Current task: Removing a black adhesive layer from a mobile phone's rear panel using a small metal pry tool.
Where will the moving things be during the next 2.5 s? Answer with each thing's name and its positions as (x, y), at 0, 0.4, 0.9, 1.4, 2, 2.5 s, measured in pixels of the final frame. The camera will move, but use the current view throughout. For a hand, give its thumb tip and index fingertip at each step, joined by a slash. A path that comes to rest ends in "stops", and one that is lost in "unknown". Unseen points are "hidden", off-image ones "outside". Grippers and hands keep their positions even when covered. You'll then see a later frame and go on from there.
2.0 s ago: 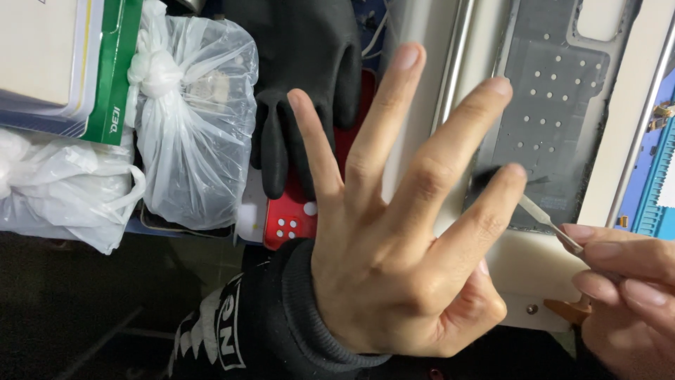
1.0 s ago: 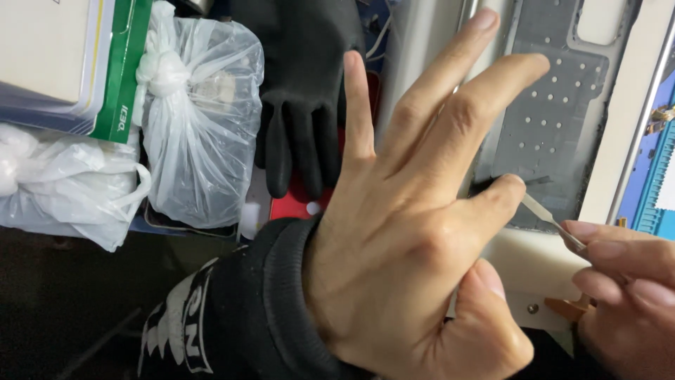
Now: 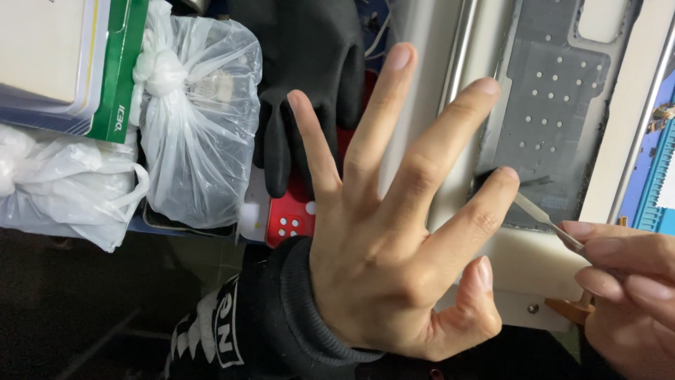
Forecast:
left hand: (471, 258)/(503, 185) (453, 291)/(490, 220) (459, 295)/(482, 210) (459, 272)/(522, 170) (467, 254)/(475, 237) (482, 270)/(477, 207)
right hand: (641, 276)/(604, 263) (623, 281)/(600, 258) (639, 275)/(605, 258) (587, 257)/(601, 252) (616, 275)/(604, 247) (635, 290)/(596, 259)

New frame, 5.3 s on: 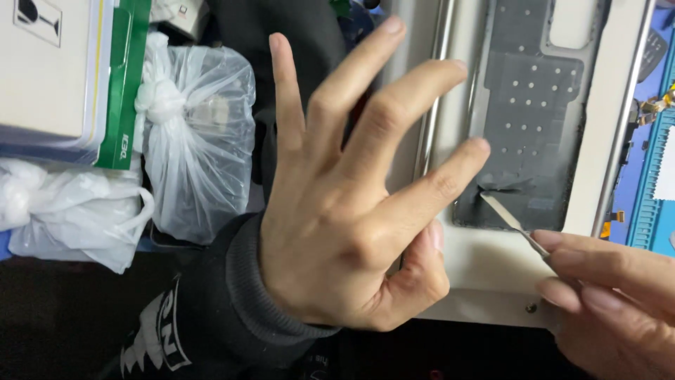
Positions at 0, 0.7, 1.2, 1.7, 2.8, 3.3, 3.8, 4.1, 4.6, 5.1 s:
small metal pry tool: (539, 249) (524, 257) (522, 263) (544, 265) (555, 270) (526, 247) (536, 244) (538, 241) (542, 246) (530, 288)
left hand: (425, 237)/(471, 153) (426, 200)/(455, 201) (425, 260)/(476, 178) (436, 262)/(467, 189) (424, 150)/(521, 104) (453, 222)/(486, 166) (415, 222)/(434, 198) (418, 226)/(438, 197) (403, 170)/(496, 104) (454, 157)/(494, 74)
right hand: (599, 295)/(561, 261) (577, 313)/(543, 266) (593, 319)/(564, 278) (610, 321)/(587, 294) (590, 296)/(563, 271) (575, 289)/(563, 262) (593, 291)/(564, 253) (596, 282)/(565, 253) (569, 266)/(578, 262) (563, 306)/(560, 277)

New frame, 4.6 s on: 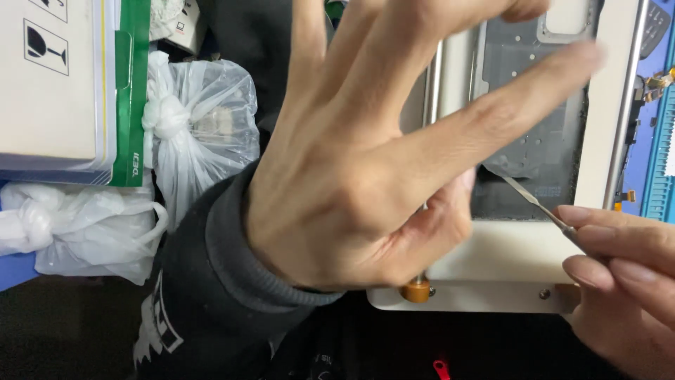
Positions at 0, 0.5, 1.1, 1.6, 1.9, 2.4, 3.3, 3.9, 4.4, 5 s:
small metal pry tool: (566, 230) (557, 277) (624, 244) (633, 239) (589, 255) (575, 258) (557, 262) (575, 254) (587, 249) (560, 280)
left hand: (422, 175)/(517, 104) (476, 164)/(515, 77) (494, 195)/(557, 101) (532, 174)/(638, 83) (534, 146)/outside (518, 118)/(642, 45) (504, 199)/(529, 171) (493, 160)/(480, 172) (536, 121)/(545, 96) (524, 168)/(578, 121)
right hand: (596, 250)/(606, 245) (593, 294)/(589, 266) (628, 334)/outside (634, 328)/outside (633, 334)/(653, 303) unknown

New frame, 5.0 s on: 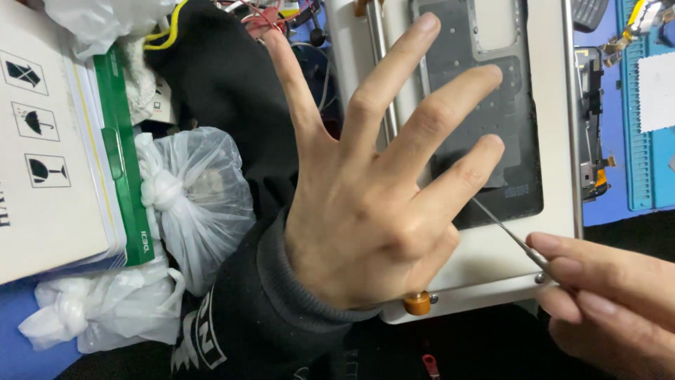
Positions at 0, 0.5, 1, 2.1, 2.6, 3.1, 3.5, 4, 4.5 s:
small metal pry tool: (533, 253) (527, 248) (559, 228) (565, 226) (569, 223) (578, 232) (550, 231) (553, 232) (565, 221)
left hand: (450, 191)/(478, 152) (456, 220)/(469, 191) (460, 212)/(449, 189) (425, 161)/(503, 119) (461, 158)/(515, 135) (402, 175)/(481, 119) (437, 205)/(535, 114) (445, 236)/(493, 139) (459, 215)/(485, 141)
right hand: (598, 316)/(560, 262) (583, 298)/(562, 265) (622, 254)/(591, 235) (617, 246)/(613, 252) (630, 250)/(603, 244) (632, 247)/(636, 236) (618, 275)/(581, 239) (619, 290)/(596, 253) (631, 245)/(608, 227)

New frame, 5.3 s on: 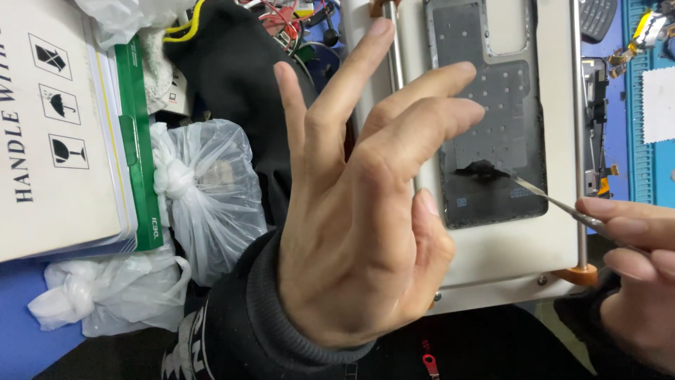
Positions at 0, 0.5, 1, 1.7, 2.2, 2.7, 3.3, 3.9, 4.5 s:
small metal pry tool: (589, 221) hidden hidden (535, 222) (553, 218) (548, 210) (609, 242) (524, 224) (554, 208)
left hand: (400, 187)/(419, 130) (388, 188)/(390, 124) (408, 172)/(444, 89) (430, 226)/(472, 129) (440, 187)/(475, 138) (423, 159)/(455, 107) (410, 136)/(442, 78) (442, 142)/(488, 93) (477, 201)/(524, 87)

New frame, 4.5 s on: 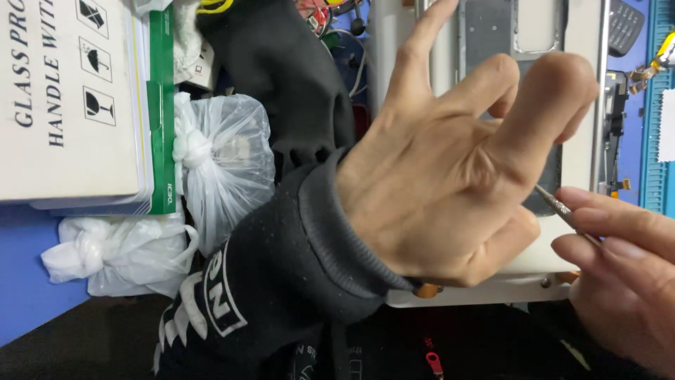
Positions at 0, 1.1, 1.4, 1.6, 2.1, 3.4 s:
small metal pry tool: (567, 214) (567, 204) (622, 246) (630, 279) (548, 238) (550, 247)
left hand: (496, 195)/(555, 81) (431, 148)/(528, 91) (464, 142)/(522, 112) (474, 134)/(543, 98) (492, 154)/(587, 95) (543, 157)/(606, 119)
right hand: (626, 248)/(592, 220) (603, 221)/(606, 242) (580, 243)/(621, 234) (578, 272)/(619, 258) (548, 288)/(589, 281) (571, 299)/(590, 281)

